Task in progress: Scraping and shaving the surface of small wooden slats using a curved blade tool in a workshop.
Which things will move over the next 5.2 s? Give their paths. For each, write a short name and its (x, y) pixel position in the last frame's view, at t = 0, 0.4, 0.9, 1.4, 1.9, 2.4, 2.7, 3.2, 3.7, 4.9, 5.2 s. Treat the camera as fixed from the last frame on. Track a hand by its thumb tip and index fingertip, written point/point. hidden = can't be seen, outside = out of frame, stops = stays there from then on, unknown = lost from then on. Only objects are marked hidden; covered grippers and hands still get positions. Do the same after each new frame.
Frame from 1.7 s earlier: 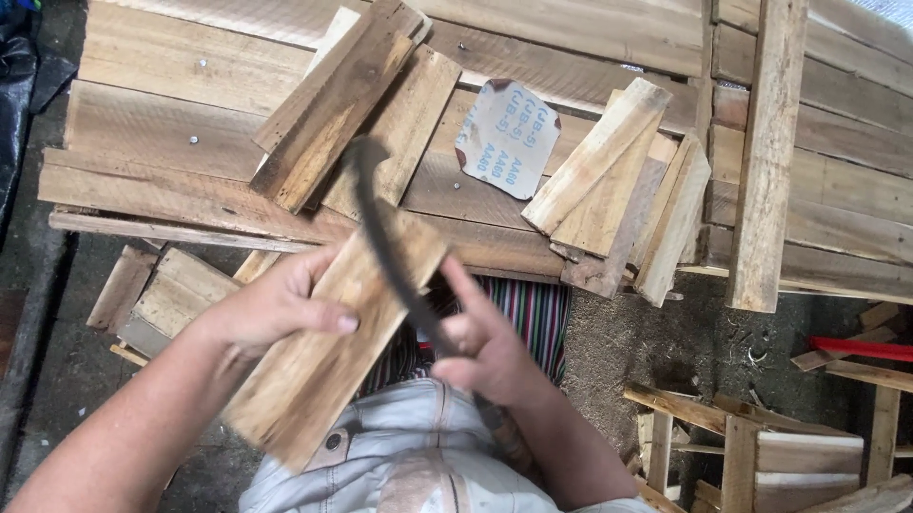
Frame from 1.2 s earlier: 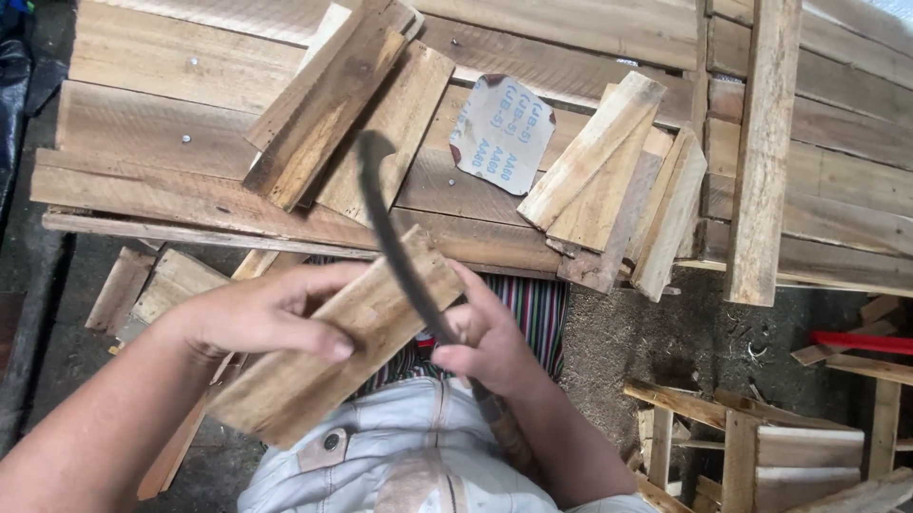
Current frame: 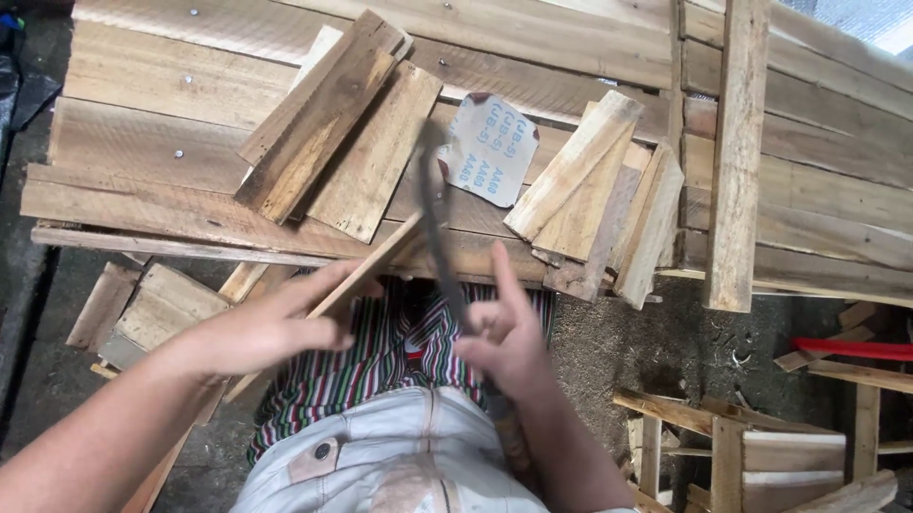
curved billhook blade: (454, 296) (403, 305) (393, 313) (400, 310) (387, 311) (452, 291) (516, 282) (781, 335) (793, 334) (590, 262) (552, 269)
wide brown wooden board: (334, 299) (364, 287) (355, 292) (353, 290) (339, 282) (342, 287) (332, 132) stops
long pale wooden slat: (573, 165) (573, 165) (573, 165) (573, 165) (573, 165) (573, 165) (573, 165) (593, 157) (585, 140) (477, 221) (459, 213)
left hand: (351, 339)/(383, 263) (364, 340)/(364, 251) (357, 346)/(351, 244) (358, 338)/(345, 239) (343, 302)/(365, 250) (329, 309)/(356, 272) (316, 161)/(296, 105) (553, 266)/(556, 200) (530, 198)/(533, 185) (358, 223)/(388, 218) (352, 192)/(394, 187)
right hand: (444, 343)/(500, 248) (421, 368)/(489, 257) (405, 371)/(470, 256) (407, 359)/(475, 254) (398, 369)/(439, 260) (447, 335)/(491, 242) (505, 338)/(524, 249) (783, 382)/(761, 274) (812, 362)/(784, 273) (608, 257)/(624, 206) (567, 262)/(583, 220)

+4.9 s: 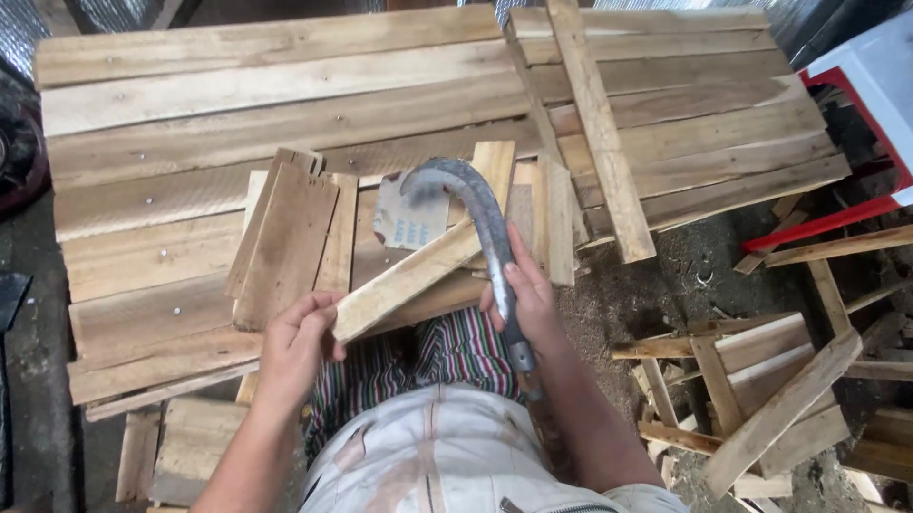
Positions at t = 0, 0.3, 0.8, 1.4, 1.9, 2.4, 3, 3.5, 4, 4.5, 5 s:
curved billhook blade: (502, 274) (484, 285) (470, 294) (439, 314) (463, 301) (397, 326) (421, 323) (423, 324) (425, 328) (483, 298) (485, 312)
long pale wooden slat: (414, 275) (398, 275) (403, 280) (409, 284) (408, 291) (395, 301) (388, 314) (390, 311) (390, 317) (379, 368) (365, 329)
left hand: (330, 312)/(350, 299) (317, 294)/(346, 276) (332, 293)/(362, 275) (342, 309)/(369, 283) (355, 318)/(374, 286) (379, 334)/(355, 300) (366, 342)/(349, 310) (367, 343)/(351, 313) (384, 350)/(358, 313) (365, 399)/(352, 348) (347, 349)/(337, 315)
right hand: (511, 267)/(511, 226) (491, 277)/(493, 240) (475, 287)/(476, 244) (450, 327)/(444, 274) (469, 306)/(465, 262) (429, 373)/(406, 330) (434, 350)/(419, 304) (434, 351)/(421, 307) (437, 356)/(424, 309) (490, 324)/(483, 282) (485, 367)/(489, 303)

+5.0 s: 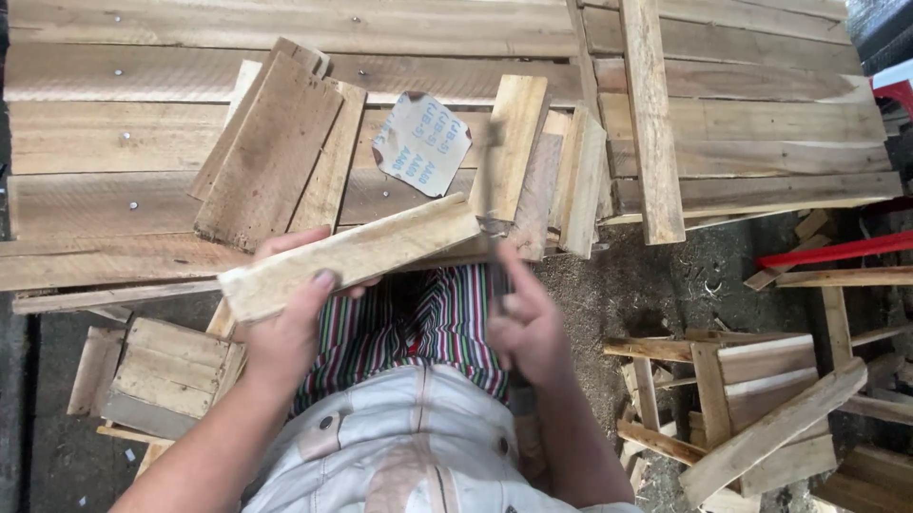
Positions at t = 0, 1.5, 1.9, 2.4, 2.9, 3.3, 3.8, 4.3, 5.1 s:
curved billhook blade: (494, 264) (414, 286) (419, 288) (440, 289) (711, 311) (476, 296) (613, 302) (464, 288) (544, 285)
long pale wooden slat: (351, 256) (379, 269) (357, 282) (363, 294) (336, 295) (418, 277) (335, 302) (394, 272) (357, 277)
left hand: (326, 274)/(319, 234) (415, 272)/(417, 254) (389, 285)/(393, 260) (388, 293)/(398, 264) (380, 304)/(403, 295) (452, 282)/(469, 258) (378, 317)/(397, 281) (426, 276)/(431, 232) (402, 283)/(403, 234)
right hand: (485, 326)/(500, 253) (427, 336)/(483, 238) (427, 340)/(472, 247) (442, 336)/(474, 246) (699, 332)/(701, 266) (485, 356)/(528, 261) (605, 296)/(605, 237) (470, 339)/(517, 246) (531, 318)/(569, 241)

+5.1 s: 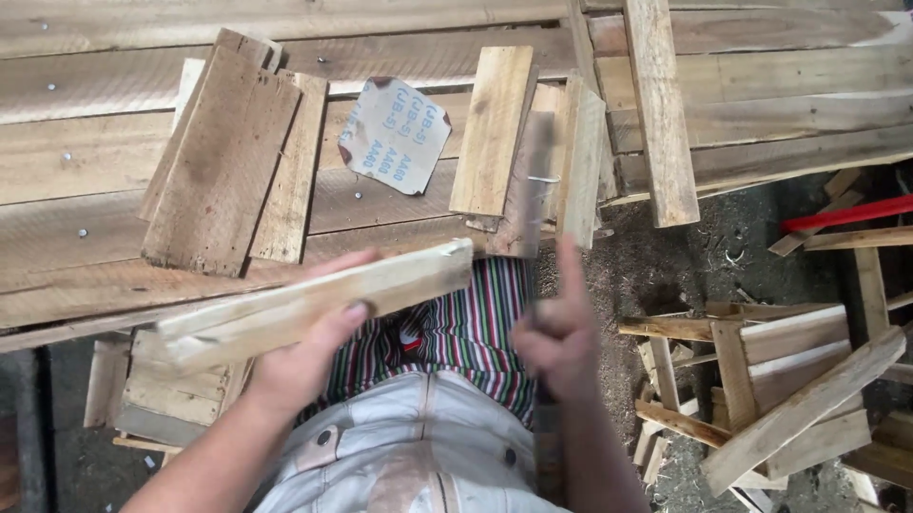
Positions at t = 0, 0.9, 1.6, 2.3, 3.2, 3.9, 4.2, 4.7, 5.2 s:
curved billhook blade: (534, 292) (698, 299) (422, 310) (427, 306) (638, 291) (442, 305) (540, 289) (642, 310) (654, 318)
long pale wooden slat: (311, 304) (236, 282) (328, 278) (348, 292) (283, 274) (336, 293) (244, 298) (217, 133) (195, 143)
yellowish wooden slat: (491, 131) (491, 131) (491, 131) (491, 131) (491, 131) (491, 131) (491, 131) (491, 131) (504, 110)
left hand: (364, 306)/(364, 248) (280, 277)/(288, 230) (370, 280)/(364, 232) (356, 273)/(379, 243) (289, 264)/(315, 232) (375, 289)/(374, 247) (303, 294)/(300, 256) (204, 108)/(170, 44) (540, 187)/(534, 181)
right hand: (519, 332)/(561, 238) (689, 324)/(687, 259) (429, 367)/(482, 252) (431, 353)/(447, 276) (605, 324)/(646, 245) (440, 356)/(483, 252) (522, 316)/(530, 243) (645, 324)/(635, 254) (657, 334)/(648, 268)

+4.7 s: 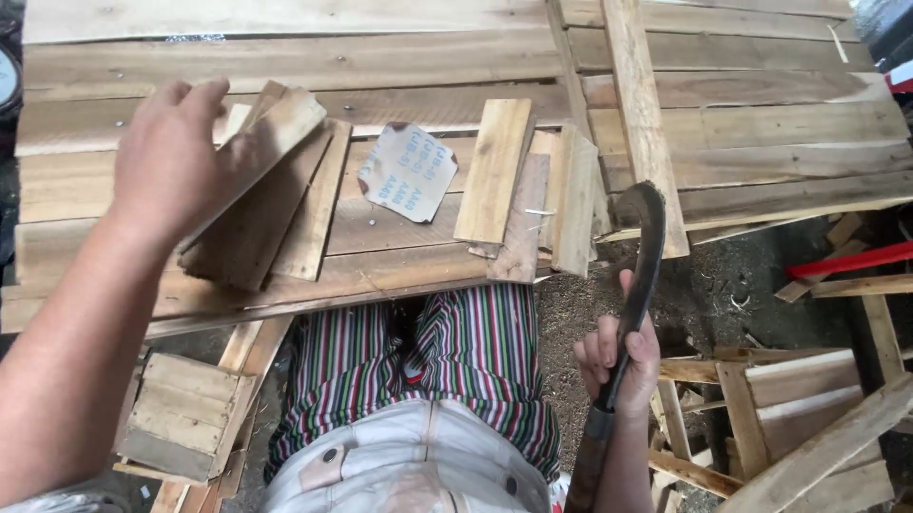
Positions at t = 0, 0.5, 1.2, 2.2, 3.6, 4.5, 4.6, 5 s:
curved billhook blade: (629, 325) (644, 336) (694, 352) (484, 324) (447, 319) (651, 364) (648, 354) (602, 354)
yellowish wooden slat: (494, 170) (507, 149) (504, 166) (436, 259) (438, 312) (312, 197) (319, 190) (319, 190)
left hand: (249, 139)/(228, 89) (536, 216)/(530, 210) (559, 310)/(566, 254) (372, 256)/(370, 283) (388, 315)/(407, 284) (238, 229)/(209, 201) unknown
right hand: (631, 337)/(622, 275) (646, 351)/(637, 290) (699, 370)/(685, 312) (479, 367)/(492, 299) (448, 363)/(456, 293) (641, 352)/(710, 309) (629, 352)/(701, 310) (577, 371)/(647, 323)

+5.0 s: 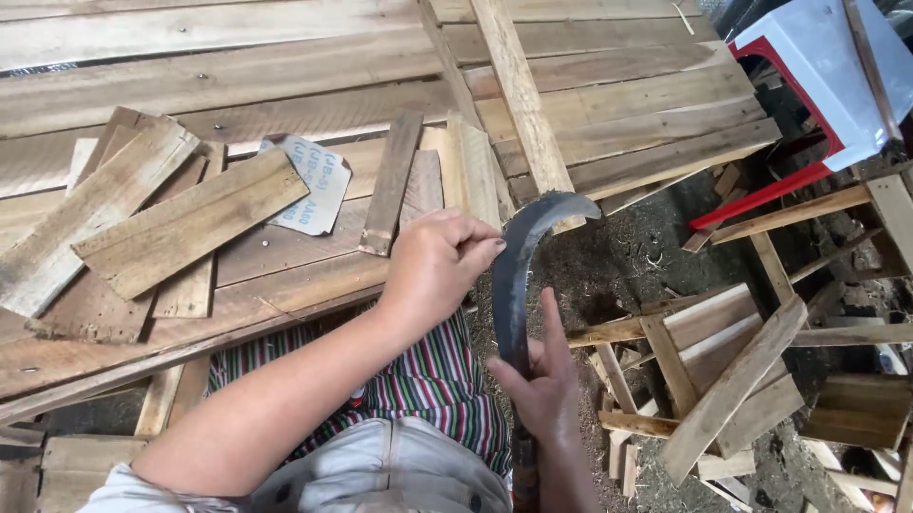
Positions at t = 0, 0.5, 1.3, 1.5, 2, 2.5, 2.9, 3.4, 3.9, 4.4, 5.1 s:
curved billhook blade: (512, 335) (501, 334) (496, 348) (518, 334) (463, 318) (492, 320) (500, 312) (530, 329) (397, 315) (337, 338) (332, 343)
narrow gray-brown wooden slat: (389, 184) (389, 184) (389, 184) (389, 184) (389, 184) (389, 184) (389, 184) (389, 176) (322, 241) (345, 276) (272, 307)
left hand: (500, 243)/(497, 253) (532, 203)/(527, 217) (501, 209)/(511, 219) (235, 365)/(261, 384) outside (102, 419)/(94, 420) (157, 436)/(176, 420) (391, 241)/(362, 219) (268, 302)/(294, 284) (278, 331)/(305, 308) (226, 381)/(273, 310)
right hand: (493, 356)/(546, 297) (482, 364)/(535, 298) (477, 381)/(521, 308) (500, 358)/(542, 291) (452, 349)/(481, 269) (479, 344)/(512, 273) (485, 332)/(516, 264) (522, 354)/(531, 280) (388, 358)/(411, 254) (339, 387)/(357, 281) (344, 380)/(341, 306)

